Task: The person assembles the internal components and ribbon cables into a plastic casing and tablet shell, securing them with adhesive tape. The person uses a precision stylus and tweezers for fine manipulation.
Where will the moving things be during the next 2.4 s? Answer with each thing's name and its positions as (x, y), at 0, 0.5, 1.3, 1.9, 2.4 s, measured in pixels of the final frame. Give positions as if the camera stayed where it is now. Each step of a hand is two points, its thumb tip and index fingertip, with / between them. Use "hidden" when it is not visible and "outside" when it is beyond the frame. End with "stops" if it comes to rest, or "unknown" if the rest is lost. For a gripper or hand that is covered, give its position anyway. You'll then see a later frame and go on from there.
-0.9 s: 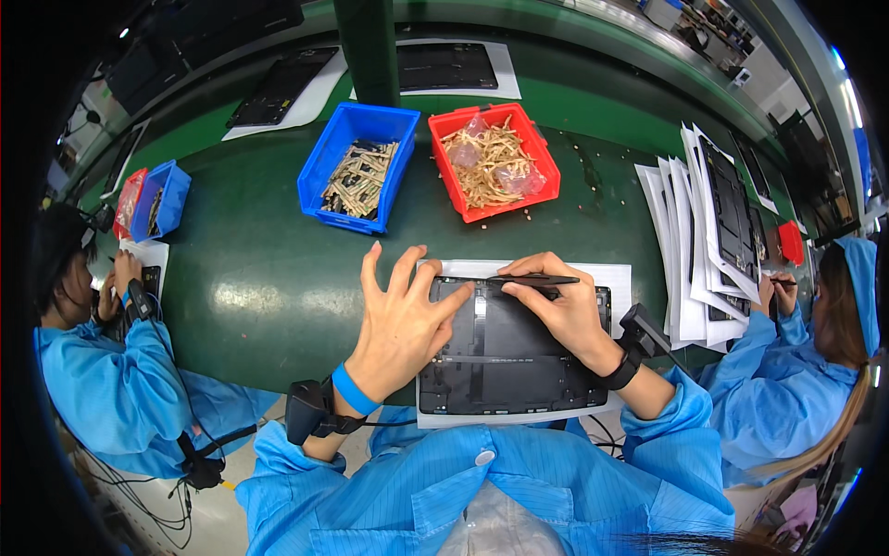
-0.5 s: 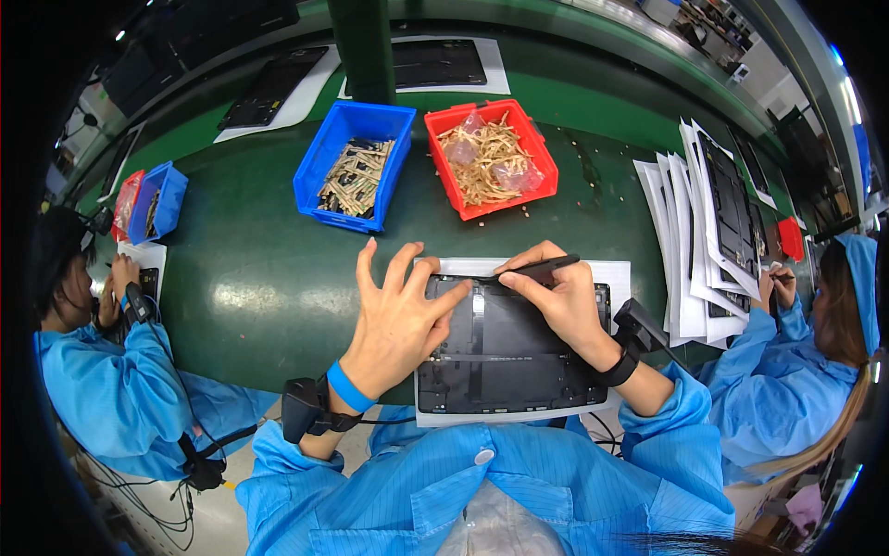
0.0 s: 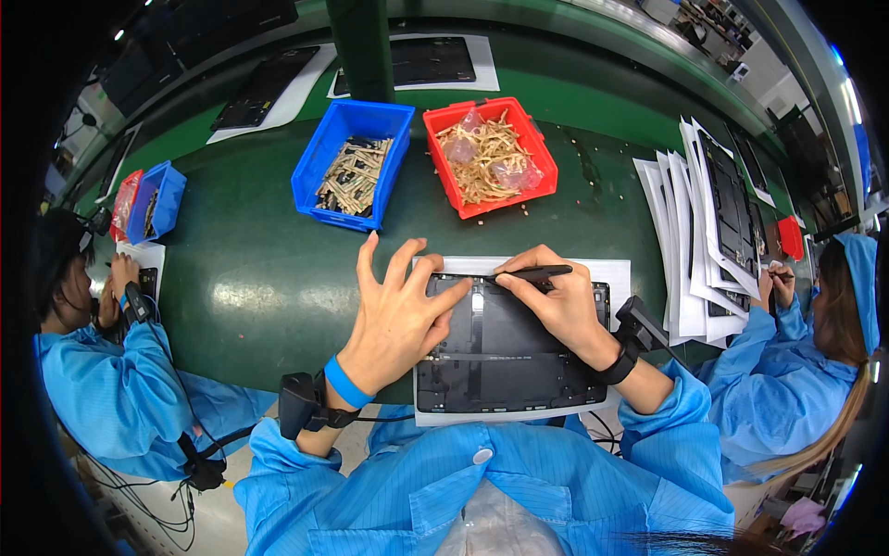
black tweezers: (532, 272) (553, 274) (554, 269) (545, 280) (540, 286)
left hand: (442, 311)/(465, 289) (445, 312)/(476, 287) (445, 310)/(476, 287) (448, 313)/(484, 287) (452, 311)/(485, 284)
right hand: (504, 278)/(506, 269) (519, 284)/(524, 271) stops

